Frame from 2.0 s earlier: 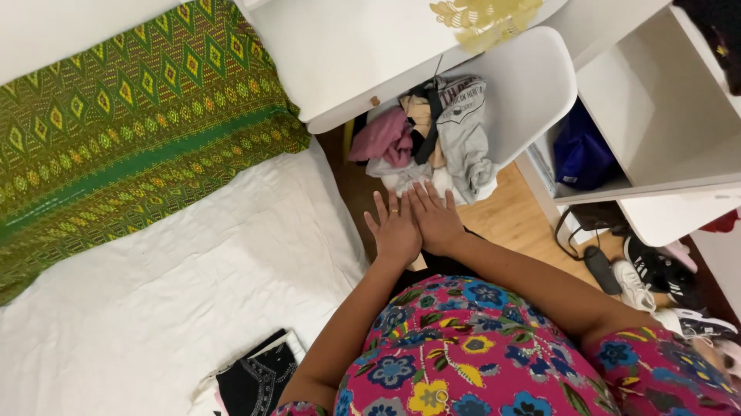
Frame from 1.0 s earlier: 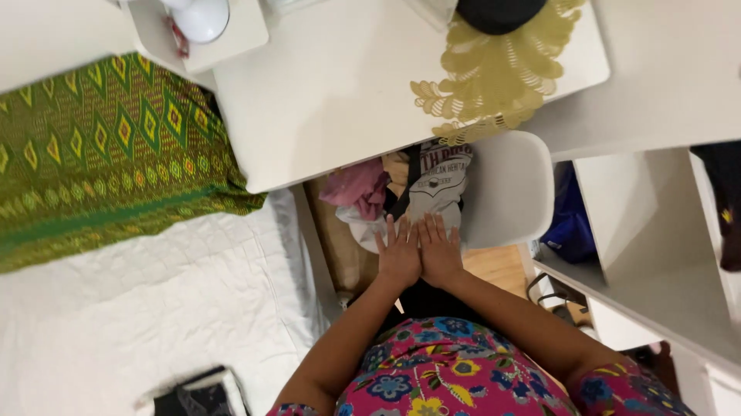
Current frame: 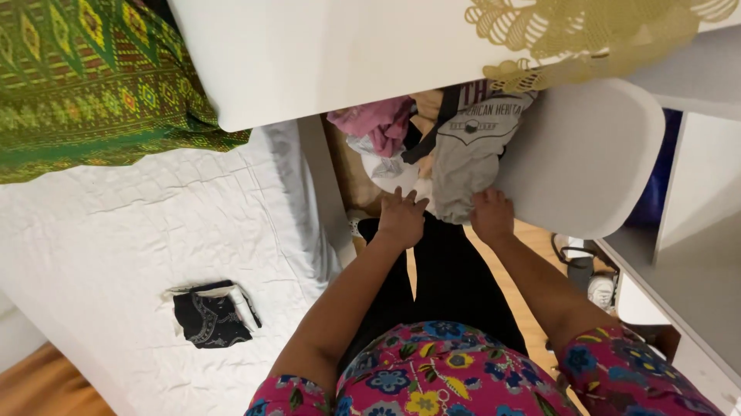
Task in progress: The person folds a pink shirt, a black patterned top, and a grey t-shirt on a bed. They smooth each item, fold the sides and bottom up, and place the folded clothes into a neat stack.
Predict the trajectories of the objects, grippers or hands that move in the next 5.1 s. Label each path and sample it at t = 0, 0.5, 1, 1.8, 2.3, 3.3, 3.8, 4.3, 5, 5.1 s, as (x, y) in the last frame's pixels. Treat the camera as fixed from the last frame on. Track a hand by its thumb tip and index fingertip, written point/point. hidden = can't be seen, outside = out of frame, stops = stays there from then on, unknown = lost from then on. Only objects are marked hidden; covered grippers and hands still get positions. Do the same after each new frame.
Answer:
grey printed t-shirt with dark sleeves: (472, 148) (478, 139) (516, 218) outside (516, 375) (391, 236) (325, 187) (292, 252) (126, 294) (108, 318)
left hand: (422, 222)/(424, 201) (441, 225)/(447, 202) (443, 221)/(468, 204) unknown
right hand: (472, 210)/(474, 198) (460, 201)/(459, 199) (627, 334)/(619, 322) unknown

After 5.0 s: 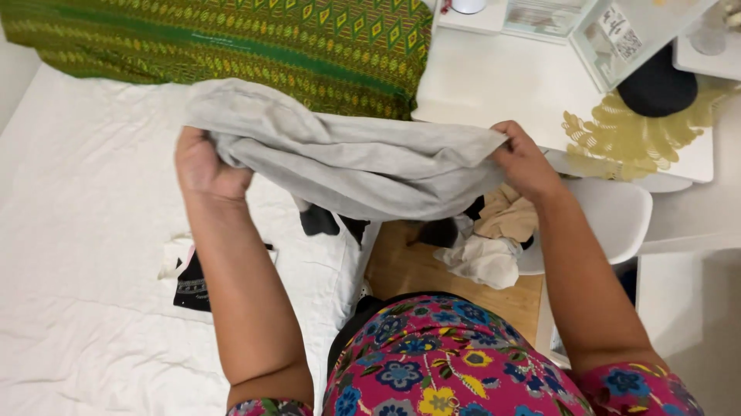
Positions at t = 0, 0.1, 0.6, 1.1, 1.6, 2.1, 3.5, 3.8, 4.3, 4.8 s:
grey printed t-shirt with dark sleeves: (347, 156) (332, 161) (371, 196) (337, 213) (353, 212) (341, 224) (363, 180) (374, 148) (369, 196) (339, 154)
left hand: (206, 108)/(226, 90) (179, 111)/(197, 94) (196, 236)/(181, 213) (193, 262)/(195, 249) (283, 325)/(270, 300) (209, 351)/(212, 343) (287, 168)/(295, 170) (273, 164)/(263, 154) (187, 202)/(193, 204) (152, 135)/(179, 110)
right hand: (497, 144)/(492, 135) (475, 163)/(474, 145) (530, 127)/(514, 112) (441, 137)/(415, 122) (428, 94)/(412, 84) (425, 78)/(410, 70) (372, 93)/(368, 80) (379, 3)/(385, 7) (470, 175)/(466, 150) (413, 100)/(396, 85)

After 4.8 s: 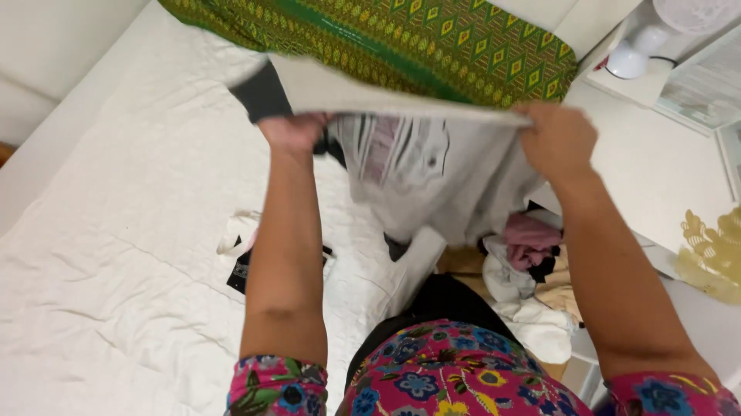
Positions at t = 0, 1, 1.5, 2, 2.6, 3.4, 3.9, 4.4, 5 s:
grey printed t-shirt with dark sleeves: (411, 150) (384, 210) (360, 207) (369, 195) stops
folded clothes stack with black patterned top: (247, 260) (247, 260) (247, 260) (247, 260) (247, 260) (207, 272) (215, 276) (203, 296) (191, 341)
left hand: (259, 79)/(291, 62) (290, 291)/(295, 276) (299, 248)/(301, 243) (354, 242)/(333, 233) (326, 308)/(310, 310) (282, 303)/(287, 307) (281, 296)/(291, 294) (293, 301)/(295, 301) (314, 319)/(321, 318)
right hand: (529, 129)/(516, 108) (454, 269)/(445, 258) (450, 255)/(446, 245) (409, 234)/(404, 218) (349, 295)/(342, 283) (317, 265)/(327, 250) (307, 262)/(319, 253) (314, 273)/(323, 258) (340, 295)/(348, 278)

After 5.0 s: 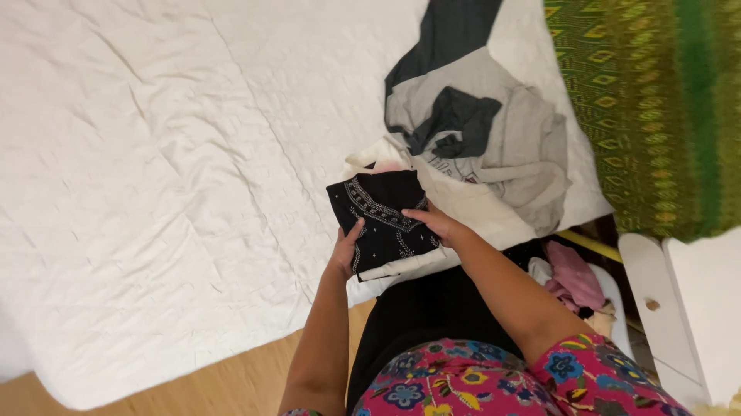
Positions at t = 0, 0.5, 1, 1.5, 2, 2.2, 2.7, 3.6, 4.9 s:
folded clothes stack with black patterned top: (383, 217) (490, 249) (704, 321) outside outside outside outside outside outside
left hand: (361, 219)/(355, 218) (423, 218)/(407, 211) (559, 239)/(530, 217) (721, 301)/(668, 257) outside outside outside/(737, 245) (708, 291)/(707, 257) outside
right hand: (403, 213)/(409, 198) (472, 230)/(471, 215) (591, 283)/(579, 271) (709, 356)/(679, 330) outside outside outside outside outside

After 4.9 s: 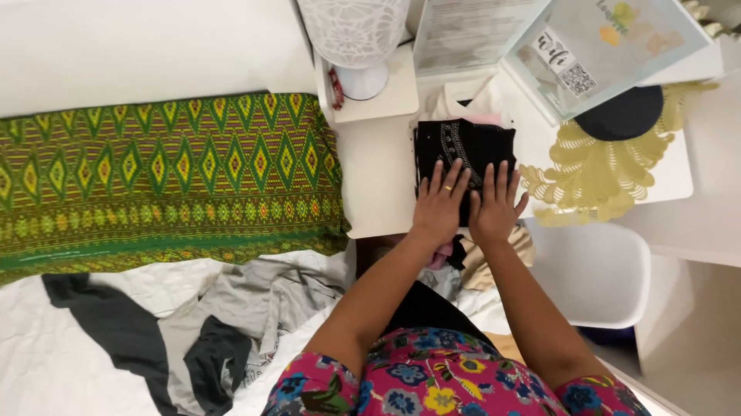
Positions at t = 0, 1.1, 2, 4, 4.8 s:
grey printed t-shirt with dark sleeves: (214, 329) (214, 329) (214, 329) outside (281, 356)
folded clothes stack with black patterned top: (465, 165) (446, 268) stops
left hand: (457, 203)/(467, 169) (302, 368)/(266, 339) (279, 387)/(265, 364) outside outside
right hand: (475, 192)/(492, 165) (304, 370)/(278, 347) (298, 387)/(267, 369) unknown

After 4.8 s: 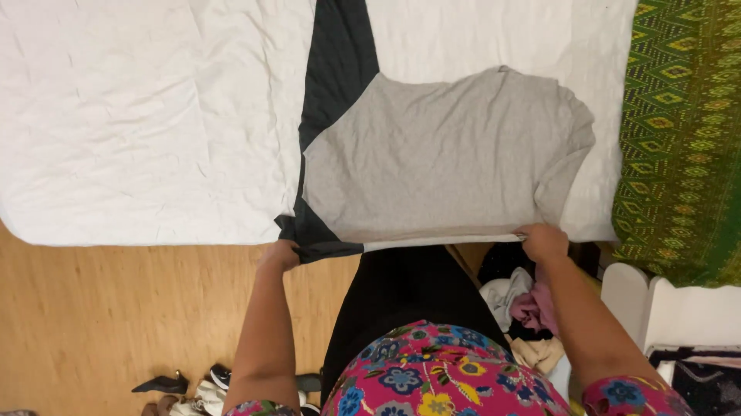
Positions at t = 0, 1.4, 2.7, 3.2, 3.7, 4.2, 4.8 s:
grey printed t-shirt with dark sleeves: (428, 156) (433, 165) (422, 141) (427, 141) (403, 139) (406, 138) (420, 146)
left hand: (294, 258)/(299, 245) (298, 113)/(267, 90) (292, 203)/(292, 204) (279, 219)/(266, 220) (262, 211)/(251, 213) (268, 222)/(257, 211) (271, 207)/(263, 195)
right hand: (532, 238)/(518, 227) (541, 182)/(555, 170) (537, 152)/(548, 138) (540, 194)/(552, 173) (518, 186)/(526, 173) (503, 191)/(508, 168) (472, 187)/(469, 177)

